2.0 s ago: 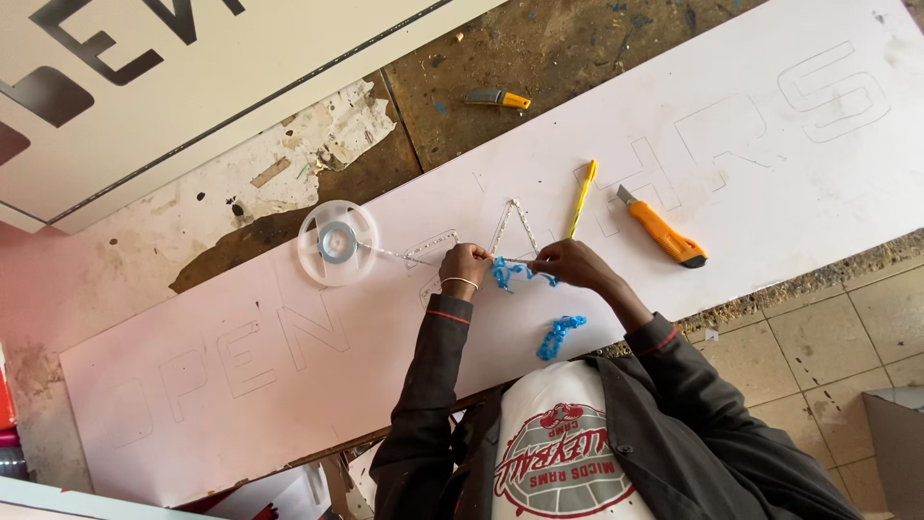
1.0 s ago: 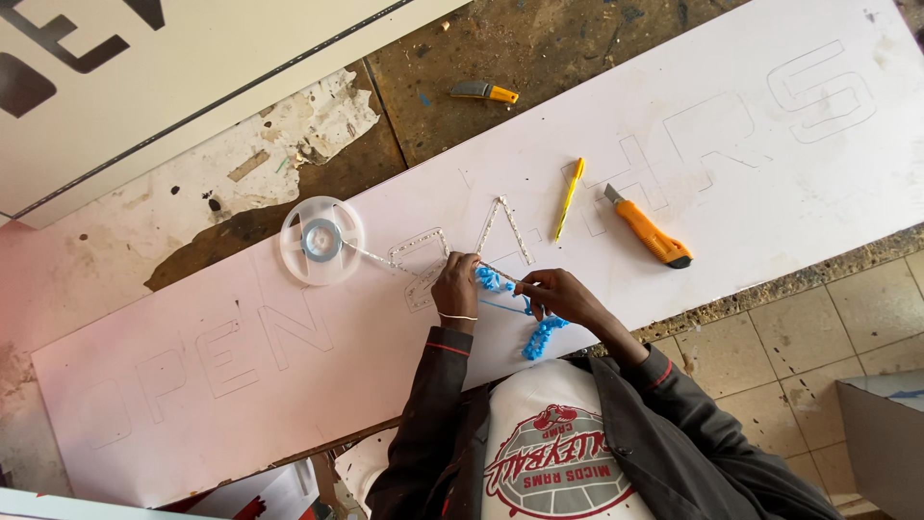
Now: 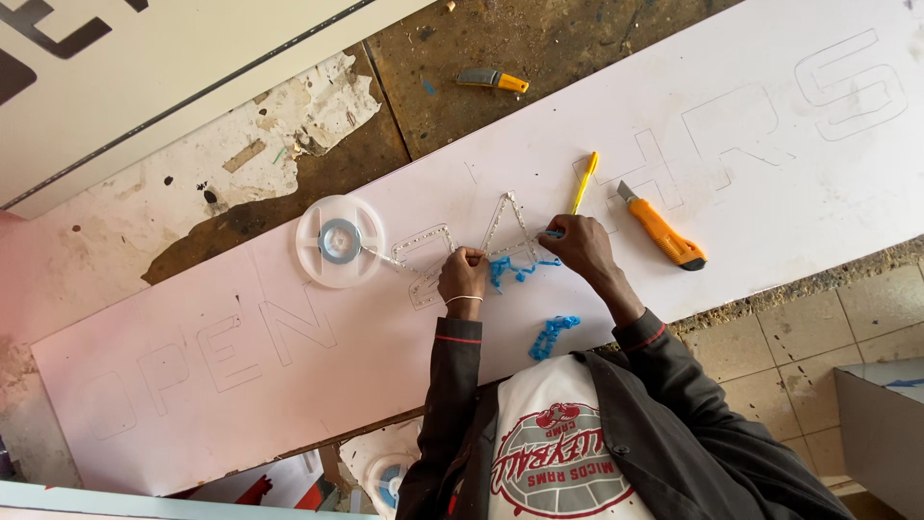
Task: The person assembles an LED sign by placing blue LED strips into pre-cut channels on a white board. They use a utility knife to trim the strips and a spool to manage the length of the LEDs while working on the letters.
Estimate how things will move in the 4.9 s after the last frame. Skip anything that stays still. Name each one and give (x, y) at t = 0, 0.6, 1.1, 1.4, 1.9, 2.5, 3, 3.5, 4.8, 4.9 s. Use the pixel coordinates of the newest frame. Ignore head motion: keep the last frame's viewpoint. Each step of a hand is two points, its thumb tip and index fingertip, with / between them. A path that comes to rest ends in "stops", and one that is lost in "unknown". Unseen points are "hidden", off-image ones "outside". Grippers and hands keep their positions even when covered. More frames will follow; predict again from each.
blue-backed LED strip: (419, 273) (417, 273) (419, 273) (420, 274) (418, 273) (417, 270) (421, 279) (432, 277) (458, 268) (457, 267)
curly blue backing tape: (513, 269) (513, 268) (513, 268) (514, 267) (515, 266) (518, 266) (524, 265) (536, 267) (572, 239) (565, 237)
left hand: (483, 261)/(482, 259) (482, 258)/(480, 259) (477, 265)/(483, 257) (477, 265)/(483, 258) (485, 261)/(482, 260) (484, 259)/(475, 258) (486, 259)/(476, 255) (503, 283)/(491, 260) (569, 270)/(535, 241) (569, 271)/(539, 238)
right hand: (538, 233)/(547, 238) (536, 232)/(550, 236) (539, 232)/(549, 234) (540, 231)/(550, 235) (540, 233)/(548, 235) (539, 233)/(548, 234) (537, 232)/(550, 235) (534, 233)/(550, 233) (604, 214)/(613, 219) (616, 213)/(624, 206)

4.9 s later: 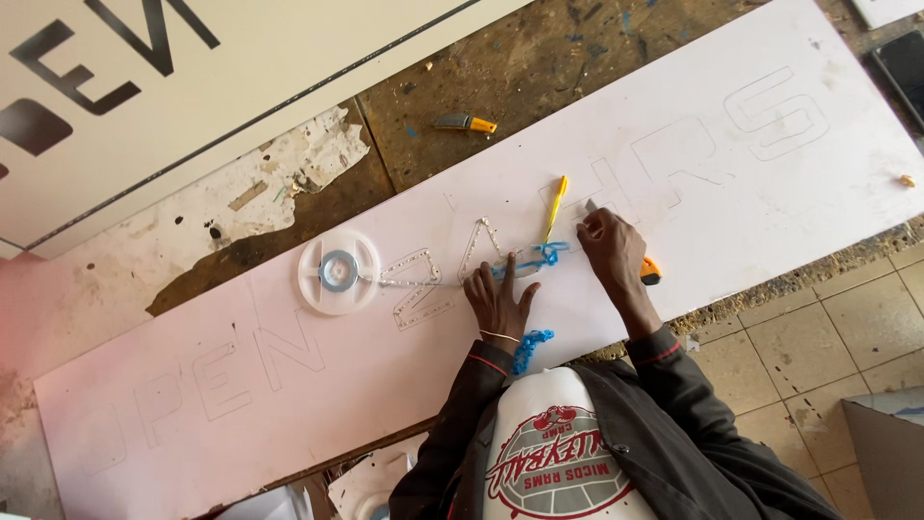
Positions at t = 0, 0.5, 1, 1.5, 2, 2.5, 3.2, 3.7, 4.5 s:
blue-backed LED strip: (436, 283) (433, 286) (439, 288) (431, 256) (422, 264) (431, 266) (433, 267) (438, 265) (436, 276)
large orange utility knife: (642, 266) (642, 266) (593, 313) (545, 292) (551, 292) (549, 288) (548, 287) (548, 286) hidden
curly blue backing tape: (537, 257) (537, 257) (537, 257) (532, 240) (529, 242) (529, 243) (529, 242) (530, 242) (526, 233)
left hand: (539, 283)/(511, 255) (550, 285)/(517, 252) (519, 262)/(520, 256) (522, 230)/(520, 225) (520, 248)/(522, 231) (516, 245)/(521, 220) (516, 252)/(521, 219) (519, 253)/(522, 217) (516, 245)/(512, 216)
right hand: (578, 229)/(585, 223) (576, 245)/(588, 221) (576, 292)/(576, 295) (526, 272)/(535, 274) stops

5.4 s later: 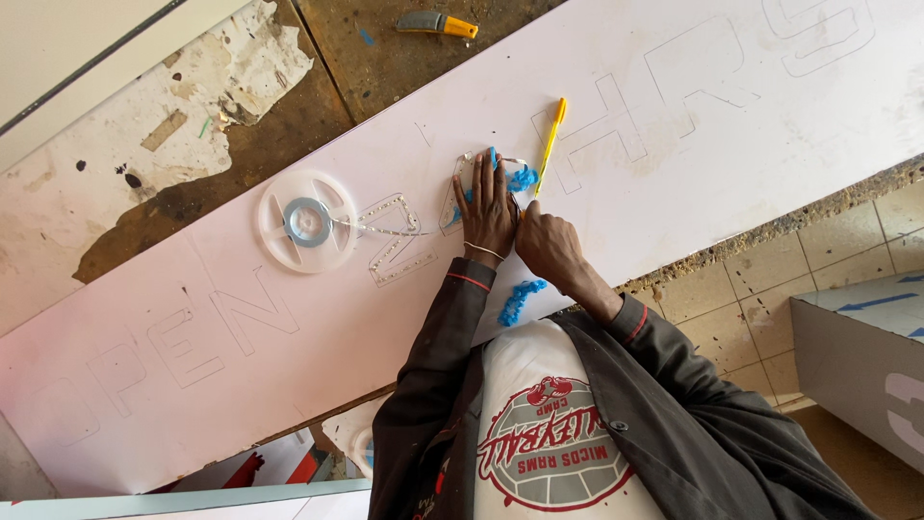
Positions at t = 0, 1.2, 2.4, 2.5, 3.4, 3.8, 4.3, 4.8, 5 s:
white plastic LED spool: (306, 221) (306, 221) (306, 221) (306, 221) (306, 221) (306, 221) (306, 221) (365, 223) (318, 221)
blue-backed LED strip: (411, 234) (414, 234) (414, 235) (415, 237) (412, 237) (403, 176) (428, 251) (565, 222) (605, 220)
large orange utility knife: hidden (535, 229) (536, 239) (536, 234) (539, 238) (530, 257) (540, 260) stops
curly blue backing tape: (520, 179) (519, 177) (519, 180) (520, 179) (510, 174) (433, 142) (486, 239) (667, 191) (672, 185)
left hand: (508, 191)/(501, 156) (507, 193)/(500, 157) (506, 193)/(499, 156) (507, 192)/(500, 156) (503, 189)/(491, 155) (452, 195)/(439, 165) (478, 266)/(481, 269) (344, 263)/(351, 245) (313, 259)/(322, 264)
right hand: (522, 223)/(530, 224) (523, 223)/(532, 219) (528, 226)/(536, 227) (526, 224)/(533, 222) (528, 232)/(539, 234) (509, 223)/(518, 204) (530, 218)/(518, 228) (786, 175)/(773, 186) (861, 150)/(856, 159)

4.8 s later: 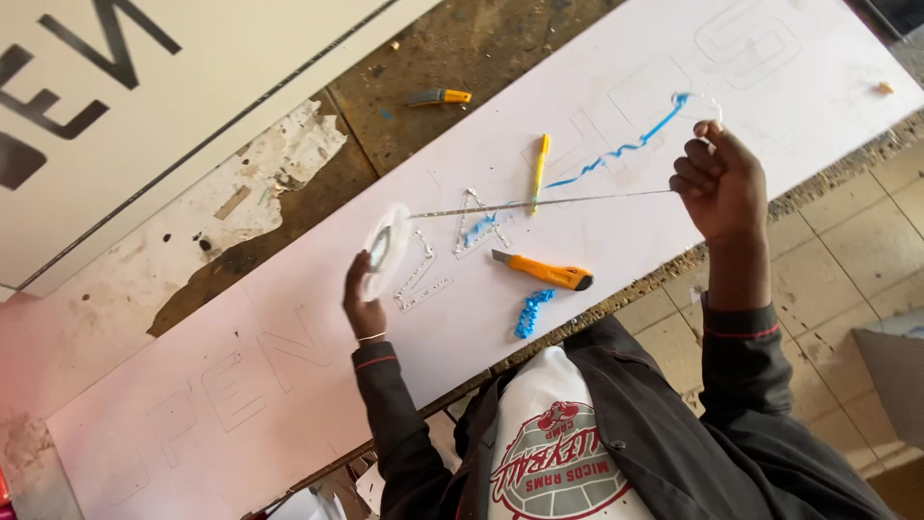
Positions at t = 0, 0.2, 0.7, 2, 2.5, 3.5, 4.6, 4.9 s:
white plastic LED spool: (383, 251) (345, 255) (346, 230) (365, 208) stops
blue-backed LED strip: (541, 202) (583, 207) (581, 116) (569, 202) (561, 185) (559, 183) (549, 191) (546, 177)
curly blue backing tape: (614, 153) (629, 162) (616, 122) (612, 157) (608, 152) (582, 174) (686, 163) (609, 146)
left hand: (364, 279)/(368, 258) (338, 280)/(346, 286) (359, 258)/(343, 295) (628, 184)/(634, 179) (638, 188)/(656, 182) (674, 168)/(676, 180) (526, 240)/(527, 237) (526, 232)/(531, 229)
right hand: (710, 125)/(702, 135) (779, 105)/(776, 112) (764, 65)/(757, 59) (718, 124)/(710, 114) (665, 157)/(651, 115) (670, 173)/(647, 181) (898, 49)/(893, 56) (676, 22)/outside

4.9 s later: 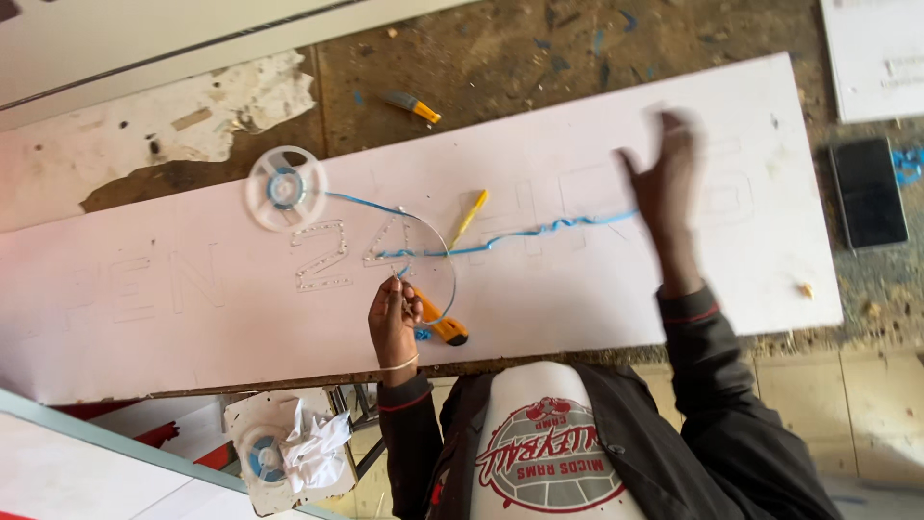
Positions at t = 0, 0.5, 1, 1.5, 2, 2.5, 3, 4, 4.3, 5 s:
blue-backed LED strip: (440, 241) (366, 312) (391, 263) (395, 243) (399, 250) (398, 253) (425, 266) (394, 261) (389, 258) (386, 255)
yellow pen: (469, 218) (504, 194) (446, 261) (680, 120) (690, 134) stops
curly blue backing tape: (527, 233) (527, 233) (532, 236) (658, 177) (677, 167) stops
left hand: (396, 284)/(405, 282) (259, 346)/(254, 336) (289, 304)/(293, 301) (376, 289)/(379, 283) (471, 268)/(471, 261) (490, 278)/(487, 275) (395, 267)/(396, 262) (476, 277)/(488, 280) (477, 275)/(490, 283) (480, 275)/(493, 288)
right hand: (618, 152)/(661, 111) (525, 204)/(530, 202) (469, 254)/(471, 252) (698, 137)/(702, 142) (484, 262)/(484, 238) (509, 262)/(512, 276) (496, 333)/(493, 306) (471, 204)/(470, 200) stops

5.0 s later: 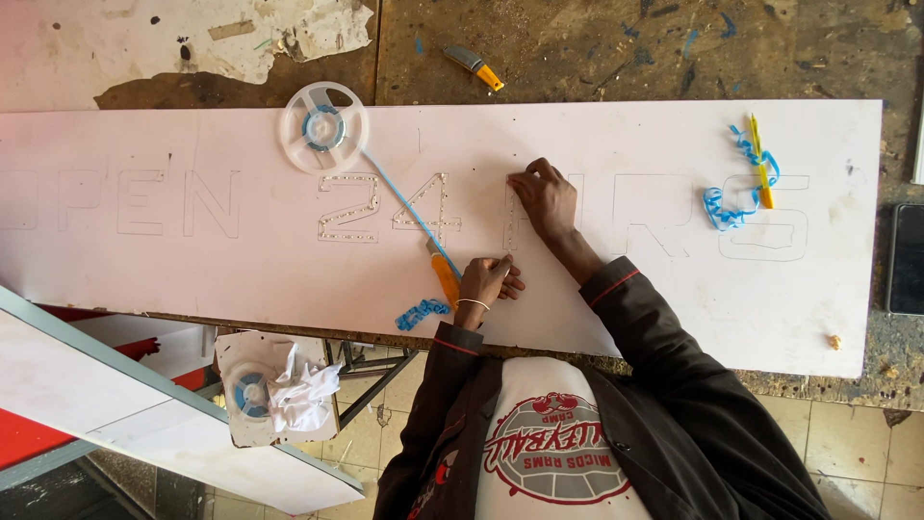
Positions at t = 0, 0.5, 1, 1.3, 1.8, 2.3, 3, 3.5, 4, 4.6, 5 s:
blue-backed LED strip: (419, 221) (420, 218) (415, 219) (416, 220) (418, 226) (418, 247) stops
large orange utility knife: (446, 277) (446, 277) (446, 277) (446, 277) (446, 277) (510, 327) (559, 258) (549, 257) stops
left hand: (511, 260)/(520, 276) (513, 258)/(521, 276) (513, 259)/(506, 272) (505, 269)/(506, 279) (493, 248)/(496, 244) (494, 271)/(491, 273) (505, 260)/(498, 261) stops
right hand: (510, 180)/(512, 180) (525, 271)/(509, 248) (490, 86)/(500, 71) (459, 184)/(461, 169) (492, 305)/(490, 291) (532, 345)/(530, 315) (562, 272)/(568, 267) (558, 270)/(567, 267) (556, 273)/(563, 268) (554, 268)/(559, 263) (551, 267)/(556, 260)

